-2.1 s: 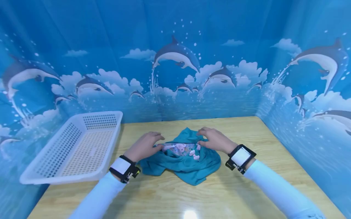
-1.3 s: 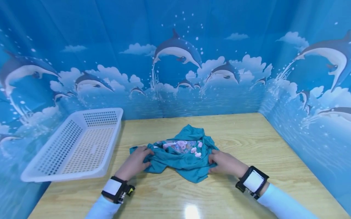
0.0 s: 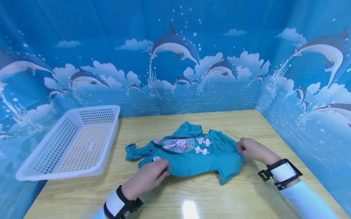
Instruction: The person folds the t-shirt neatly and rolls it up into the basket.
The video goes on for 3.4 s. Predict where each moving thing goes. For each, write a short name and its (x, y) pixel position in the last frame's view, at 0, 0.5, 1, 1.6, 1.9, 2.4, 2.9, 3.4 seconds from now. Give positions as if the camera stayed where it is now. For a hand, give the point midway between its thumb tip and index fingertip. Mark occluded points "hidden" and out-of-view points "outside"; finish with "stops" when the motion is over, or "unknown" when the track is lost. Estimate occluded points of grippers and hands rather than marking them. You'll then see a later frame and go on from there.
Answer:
left hand: (169, 173) (165, 181) (142, 145) (143, 139) (145, 127) (147, 138) (149, 178) (147, 185)
right hand: (242, 152) (236, 156) (199, 131) (200, 133) (219, 123) (224, 128) (237, 172) (234, 177)

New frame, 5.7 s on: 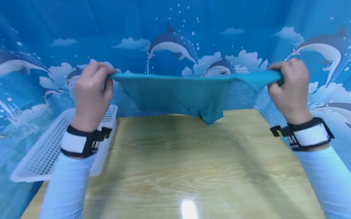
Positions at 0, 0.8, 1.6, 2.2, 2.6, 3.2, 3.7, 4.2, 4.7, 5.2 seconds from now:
teal printed t-shirt: (181, 94) (176, 141) (176, 148) (176, 149) (177, 152) (177, 152) (178, 154) (179, 159) (180, 164) (179, 164)
left hand: (113, 76) (136, 174) (129, 195) (133, 191) (143, 152) (140, 137) (132, 142) unknown
right hand: (271, 75) (228, 172) (234, 203) (232, 204) (219, 149) (211, 133) (222, 135) unknown

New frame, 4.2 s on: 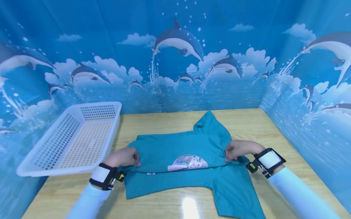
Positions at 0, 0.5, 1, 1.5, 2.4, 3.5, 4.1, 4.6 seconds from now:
teal printed t-shirt: (183, 157) (184, 161) (183, 161) (183, 161) (183, 159) (183, 153) (183, 150) (182, 145)

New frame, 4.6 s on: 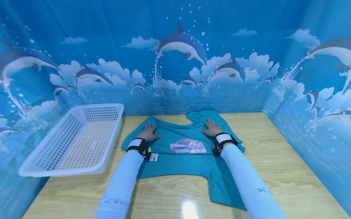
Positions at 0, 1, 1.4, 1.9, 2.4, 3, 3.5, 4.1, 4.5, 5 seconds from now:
left hand: (156, 126) (154, 146) (136, 177) (135, 166) unknown
right hand: (204, 124) (222, 141) (234, 187) (242, 176) unknown

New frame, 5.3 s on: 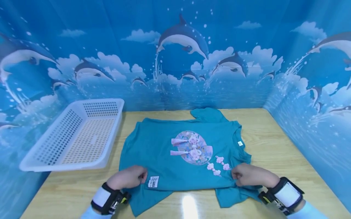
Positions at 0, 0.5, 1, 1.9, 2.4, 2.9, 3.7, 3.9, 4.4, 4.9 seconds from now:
left hand: (142, 182) (143, 198) (148, 206) (137, 212) (135, 186) (130, 181) (130, 154) (137, 143) (146, 139) (139, 158)
right hand: (237, 183) (237, 197) (241, 200) (256, 206) (259, 182) (273, 171) (274, 143) (253, 129) (225, 129) (243, 155)

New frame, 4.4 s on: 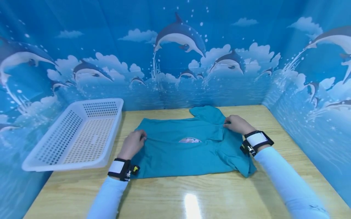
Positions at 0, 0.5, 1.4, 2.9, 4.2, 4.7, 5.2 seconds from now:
teal printed t-shirt: (186, 149) (185, 149) (187, 150) (188, 162) stops
left hand: (145, 138) (139, 156) (140, 168) (136, 180) (152, 131) (150, 129) (148, 126)
right hand: (224, 126) (242, 152) (253, 161) (259, 180) (209, 122) (215, 115) (221, 109)

